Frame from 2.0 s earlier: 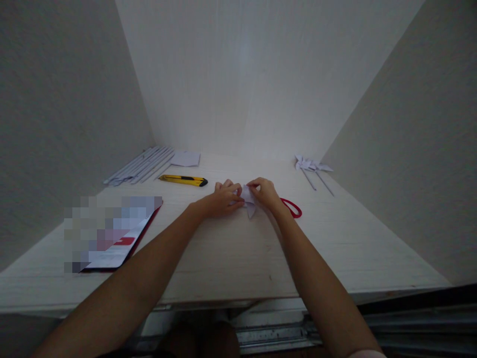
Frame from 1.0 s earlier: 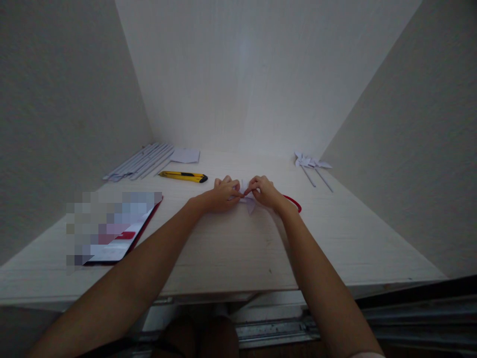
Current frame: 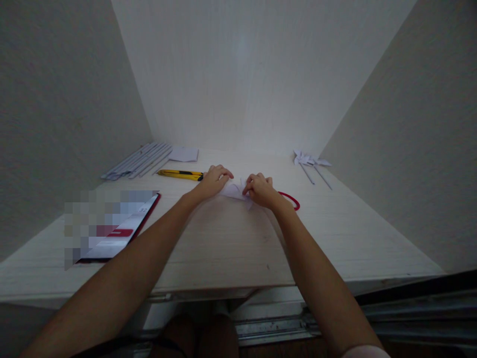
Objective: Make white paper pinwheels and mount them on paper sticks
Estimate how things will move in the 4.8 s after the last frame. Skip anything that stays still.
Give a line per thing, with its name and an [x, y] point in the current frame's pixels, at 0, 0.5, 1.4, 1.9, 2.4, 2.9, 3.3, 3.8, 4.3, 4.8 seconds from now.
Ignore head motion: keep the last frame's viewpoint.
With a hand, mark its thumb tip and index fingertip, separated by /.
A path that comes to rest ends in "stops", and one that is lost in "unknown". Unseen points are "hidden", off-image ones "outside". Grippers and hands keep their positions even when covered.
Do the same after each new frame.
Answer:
white paper pinwheel sheet: [236, 191] [238, 192] [243, 196] [244, 195] [247, 193] [249, 193] [250, 193] [247, 191] [242, 195] [242, 195]
left hand: [229, 177]/[233, 180] [228, 189]/[228, 189] [235, 193]/[243, 197] stops
right hand: [250, 190]/[244, 197] [253, 190]/[243, 197] [251, 195]/[241, 197] [252, 194]/[241, 195] [261, 186]/[254, 185] [269, 198]/[252, 188] [266, 195]/[254, 186] [255, 187]/[252, 179] [249, 191]/[242, 194] [252, 192]/[244, 196]

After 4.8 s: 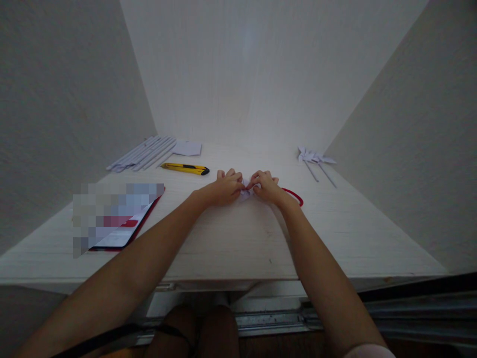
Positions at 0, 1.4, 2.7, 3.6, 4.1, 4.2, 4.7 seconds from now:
left hand: [240, 191]/[245, 193] [241, 189]/[242, 185] [242, 192]/[243, 188] [233, 186]/[242, 180] [232, 175]/[233, 180] [235, 176]/[233, 181] [226, 168]/[230, 168]
right hand: [255, 187]/[247, 191] [254, 190]/[246, 191] [256, 190]/[246, 191] [259, 181]/[255, 177] [256, 187]/[252, 186] [254, 187]/[251, 186] [253, 188]/[250, 190]

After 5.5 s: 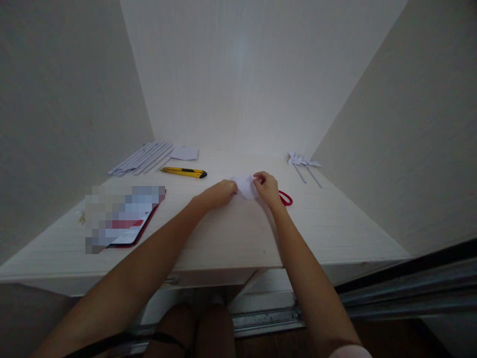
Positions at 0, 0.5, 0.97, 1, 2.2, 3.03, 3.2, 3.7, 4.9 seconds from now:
left hand: [232, 194]/[237, 197] [240, 192]/[242, 191] [234, 193]/[239, 189] [235, 193]/[239, 189] [230, 190]/[236, 187] [235, 190]/[238, 189] stops
right hand: [255, 181]/[252, 177] [253, 184]/[251, 186] [255, 183]/[253, 184] [255, 183]/[253, 184] [248, 186]/[246, 185] [246, 188]/[246, 186] [246, 188]/[245, 187] [245, 189]/[245, 187] [244, 190]/[241, 189]

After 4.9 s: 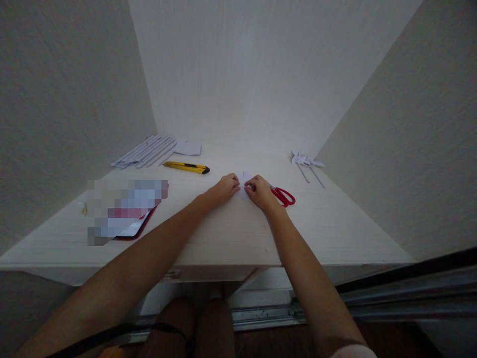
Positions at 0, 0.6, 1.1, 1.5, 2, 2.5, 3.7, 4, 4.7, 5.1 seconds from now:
right hand: [246, 187]/[244, 186] [246, 188]/[243, 186] [246, 188]/[243, 186] [246, 187]/[243, 186] [246, 188]/[243, 186] [250, 185]/[243, 186] [254, 178]/[247, 175] [250, 181]/[245, 179] [249, 182]/[244, 183] [247, 182]/[243, 183]

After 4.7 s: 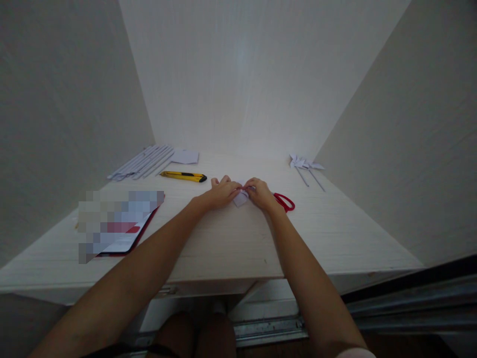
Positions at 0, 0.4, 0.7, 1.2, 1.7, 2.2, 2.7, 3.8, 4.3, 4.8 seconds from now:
right hand: [247, 189]/[242, 189] [245, 189]/[241, 190] [245, 189]/[240, 190] [250, 191]/[241, 188] [255, 196]/[245, 188] stops

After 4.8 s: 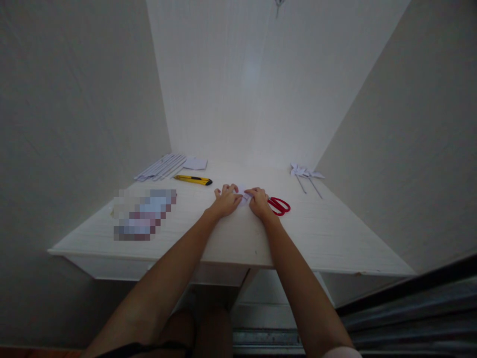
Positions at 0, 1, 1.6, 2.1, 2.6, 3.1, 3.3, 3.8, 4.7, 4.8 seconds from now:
right hand: [254, 199]/[245, 192] [251, 187]/[247, 188] [248, 184]/[246, 183] [243, 187]/[240, 188] [243, 190]/[239, 191] [246, 185]/[240, 180] [247, 186]/[240, 185] [236, 186]/[231, 188] [243, 190]/[240, 189] [245, 189]/[241, 186]

